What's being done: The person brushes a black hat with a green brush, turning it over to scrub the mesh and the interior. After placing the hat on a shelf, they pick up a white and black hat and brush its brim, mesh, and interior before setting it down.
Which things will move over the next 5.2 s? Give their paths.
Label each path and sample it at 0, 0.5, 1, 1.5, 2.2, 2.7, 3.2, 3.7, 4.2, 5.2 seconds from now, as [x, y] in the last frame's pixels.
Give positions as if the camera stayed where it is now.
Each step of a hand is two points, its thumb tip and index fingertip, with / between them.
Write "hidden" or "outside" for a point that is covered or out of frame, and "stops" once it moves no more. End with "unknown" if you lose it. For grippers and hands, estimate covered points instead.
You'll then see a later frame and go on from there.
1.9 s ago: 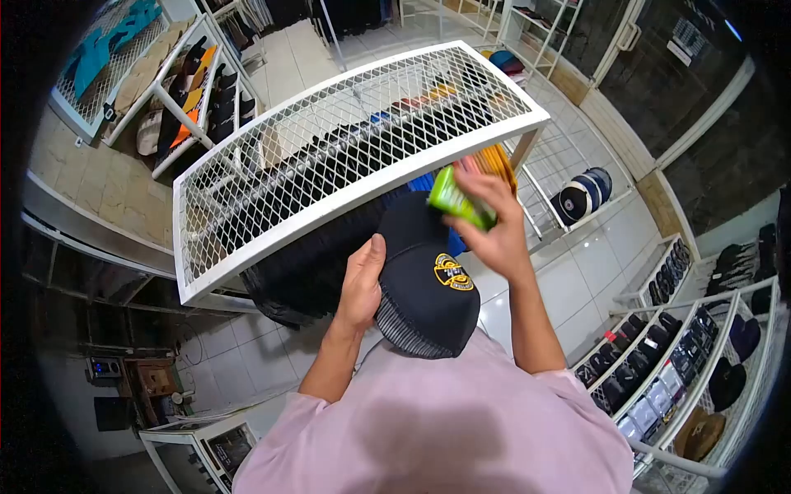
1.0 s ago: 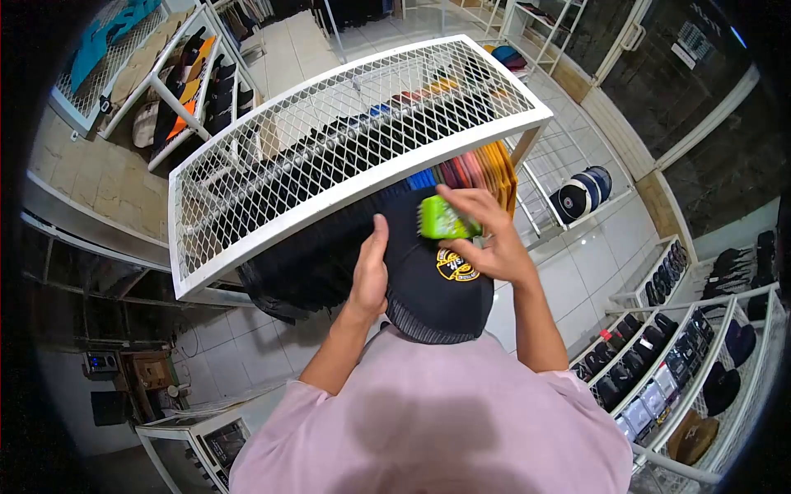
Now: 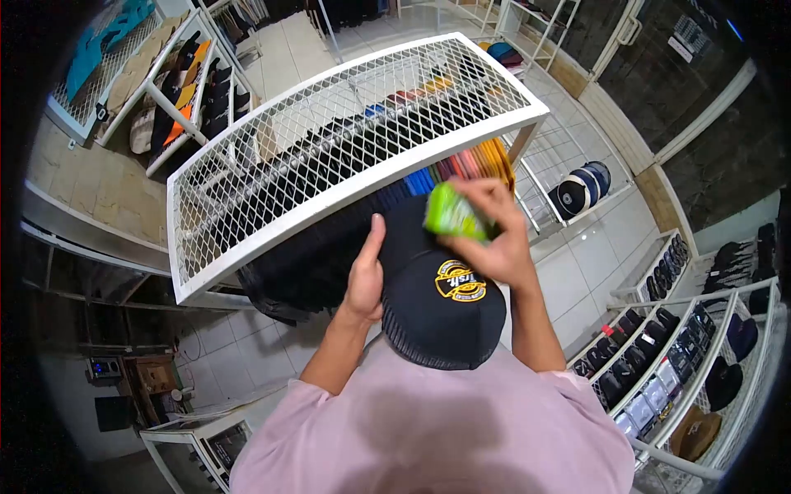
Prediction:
black mesh cap with yellow logo: [439, 284] [440, 286] [434, 282] [444, 287] [442, 278] [451, 279] [451, 276] [447, 279] [454, 294] [450, 280]
green scrub brush: [454, 214] [466, 203] [468, 229] [486, 208] [494, 215] [493, 212] [479, 209] [470, 190] [446, 231] [500, 215]
left hand: [375, 216]/[426, 209] [370, 221]/[419, 213] [358, 215]/[415, 205] [373, 220]/[426, 216] [357, 215]/[419, 204] [366, 212]/[430, 202] [388, 208]/[434, 202] [351, 206]/[446, 211] [366, 210]/[446, 221] [412, 241]/[421, 226]
right hand: [445, 239]/[452, 183] [449, 224]/[464, 169] [451, 259]/[459, 196] [466, 229]/[485, 179] [477, 233]/[493, 185] [473, 235]/[490, 179] [467, 234]/[472, 177] [458, 212]/[457, 159] [445, 254]/[429, 206] [480, 234]/[493, 184]

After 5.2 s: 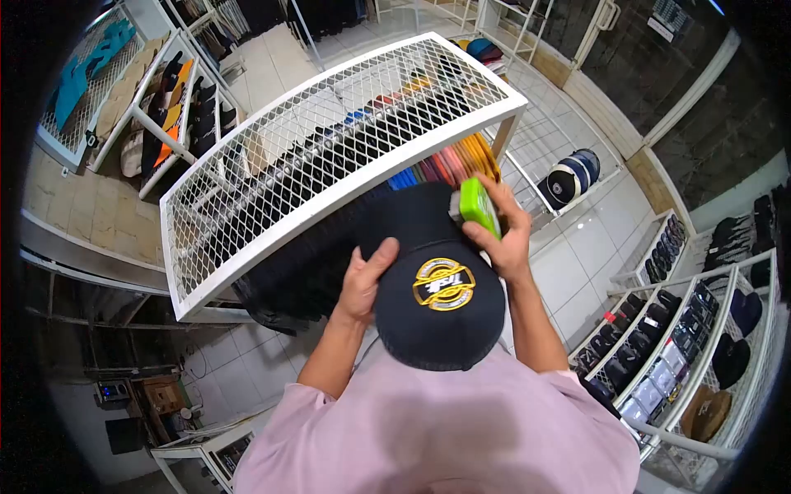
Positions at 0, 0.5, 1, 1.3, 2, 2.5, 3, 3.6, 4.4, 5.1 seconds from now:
black mesh cap with yellow logo: [434, 278] [437, 276] [438, 297] [434, 301] [425, 275] [447, 285] [427, 274] [429, 282] [449, 283] [447, 270]
green scrub brush: [477, 209] [468, 195] [408, 245] [414, 238] [475, 208] [469, 188] [468, 208] [466, 218] [449, 213] [490, 198]
left hand: [392, 242]/[401, 226] [392, 235]/[410, 219] [332, 220]/[413, 216] [334, 224]/[419, 223] [376, 235]/[395, 218] [402, 239]/[415, 225] [384, 239]/[400, 220] [379, 241]/[401, 225] [368, 209]/[440, 207] [414, 225]/[429, 215]
right hand: [458, 230]/[469, 179] [450, 214]/[464, 161] [416, 254]/[397, 199] [417, 255]/[402, 199] [457, 228]/[466, 176] [454, 213]/[467, 154] [452, 230]/[462, 176] [451, 240]/[462, 179] [437, 244]/[429, 187] [471, 219]/[484, 166]

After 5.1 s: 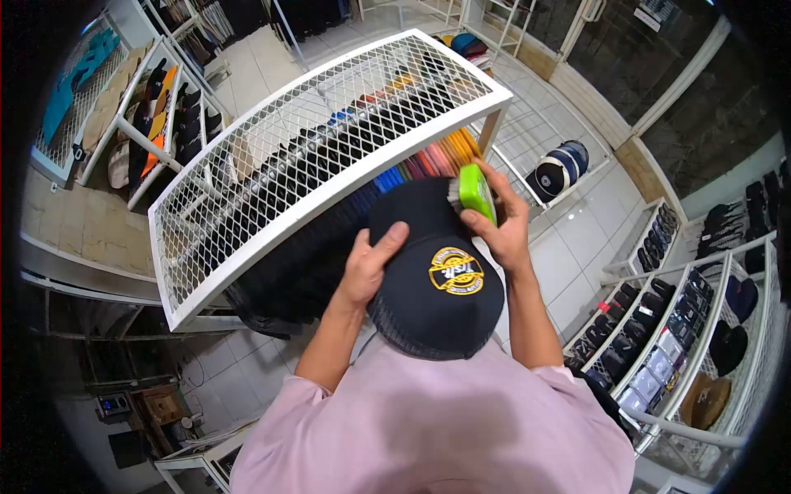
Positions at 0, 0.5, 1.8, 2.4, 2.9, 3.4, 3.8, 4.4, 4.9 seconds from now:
black mesh cap with yellow logo: [434, 270] [438, 274] [410, 287] [411, 274] [408, 272] [394, 270] [395, 269] [399, 267] [404, 275]
green scrub brush: [475, 195] [486, 183] [438, 235] [460, 217] [472, 219] [467, 227] [421, 253] [422, 288] [422, 265]
left hand: [398, 226]/[413, 216] [364, 227]/[398, 221] [411, 262]/[427, 238] [407, 258]/[425, 237] [381, 246]/[413, 228] [368, 226]/[402, 217] [387, 221]/[411, 222] [394, 222]/[415, 225] [397, 221]/[421, 227]
right hand: [456, 218]/[467, 163] [479, 206]/[481, 159] [426, 261]/[421, 202] [444, 244]/[443, 189] [460, 249]/[464, 193] [461, 249]/[465, 198] [432, 268]/[411, 234] [439, 292]/[411, 269] [438, 282]/[408, 257]

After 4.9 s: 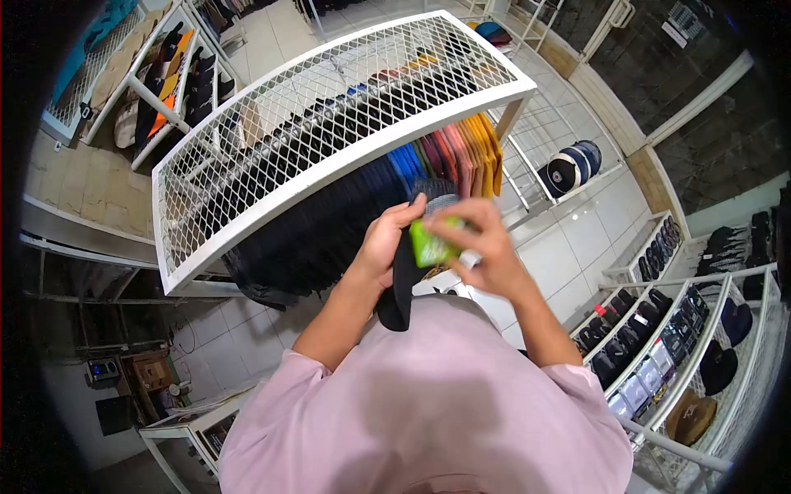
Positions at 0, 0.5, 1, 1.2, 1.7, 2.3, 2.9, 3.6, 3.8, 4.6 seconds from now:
black mesh cap with yellow logo: [415, 251] [412, 244] [417, 237] [411, 243] [392, 235] [278, 276] [265, 310] [279, 266] [284, 274] [310, 271]
green scrub brush: [436, 242] [436, 251] [425, 271] [484, 198] [455, 197] [303, 234] [281, 293] [303, 293] [311, 209] [330, 200]
left hand: [414, 195]/[438, 204] [411, 195]/[433, 204] [407, 188]/[431, 195] [389, 185]/[416, 186] [350, 188]/[387, 174] [239, 257]/[259, 233] [247, 304]/[254, 273] [253, 268]/[265, 245] [256, 263]/[270, 239] [276, 269]/[286, 234]
right hand: [450, 262]/[424, 231] [451, 259]/[430, 228] [443, 276]/[416, 252] [467, 221]/[480, 180] [449, 201]/[467, 158] [305, 246]/[292, 184] [289, 300]/[255, 247] [311, 298]/[278, 258] [309, 249]/[298, 184] [321, 218]/[309, 163]

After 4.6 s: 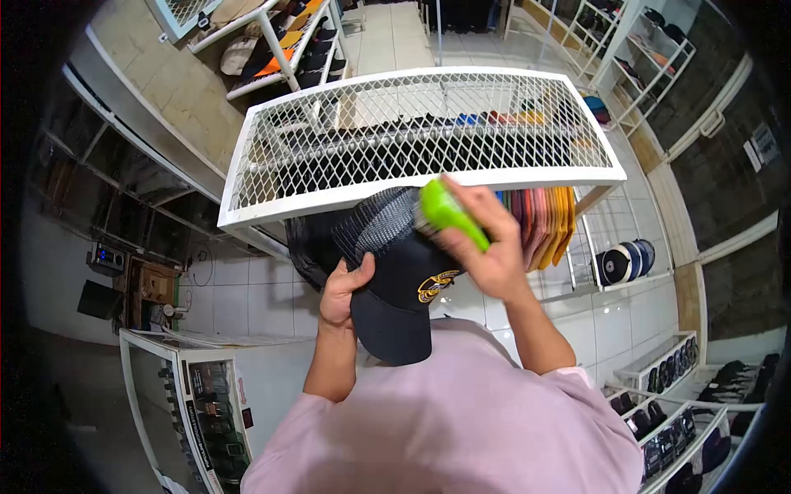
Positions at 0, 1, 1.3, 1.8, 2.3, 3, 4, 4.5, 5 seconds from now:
black mesh cap with yellow logo: [395, 269] [395, 271] [409, 270] [409, 273] [418, 274] [414, 239] [464, 260] [440, 273] [442, 268]
green scrub brush: [451, 216] [444, 252] [464, 221] [465, 228] [489, 214] [511, 245] [504, 257] [460, 261] [465, 232]
left hand: [366, 255]/[386, 227] [374, 247]/[395, 229] [387, 246]/[409, 235] [389, 256]/[411, 235] [388, 259]/[411, 236] [384, 243]/[397, 215] [469, 285]/[469, 261] [451, 298]/[454, 275] [442, 298]/[442, 265]
right hand: [437, 228]/[445, 176] [432, 279]/[443, 221] [439, 252]/[464, 195] [455, 239]/[467, 192] [473, 224]/[483, 186] [516, 237]/[501, 220] [485, 271]/[511, 220] [452, 276]/[459, 219] [446, 263]/[452, 207]

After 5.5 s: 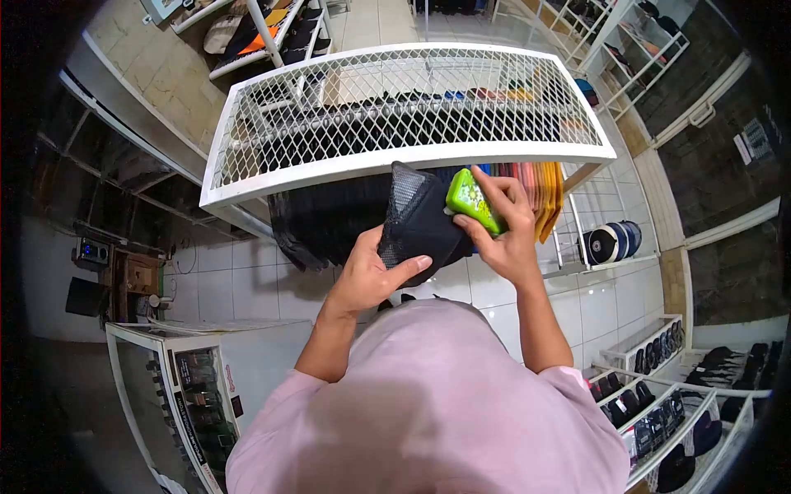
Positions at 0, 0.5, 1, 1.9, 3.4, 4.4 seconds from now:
black mesh cap with yellow logo: [425, 230] [400, 249] [389, 247] [397, 245] [396, 233] [367, 213]
green scrub brush: [473, 204] [396, 223] [379, 234] [400, 216] [427, 172] [357, 210]
left hand: [426, 264]/[426, 231] [413, 266]/[406, 237] [409, 273]/[398, 238] [407, 265]/[398, 238] [394, 286]/[394, 239] [363, 255]/[358, 229]
right hand: [450, 238]/[465, 181] [395, 245]/[386, 184] [383, 249]/[369, 189] [394, 238]/[387, 180] [410, 193]/[412, 144] [351, 231]/[349, 168]

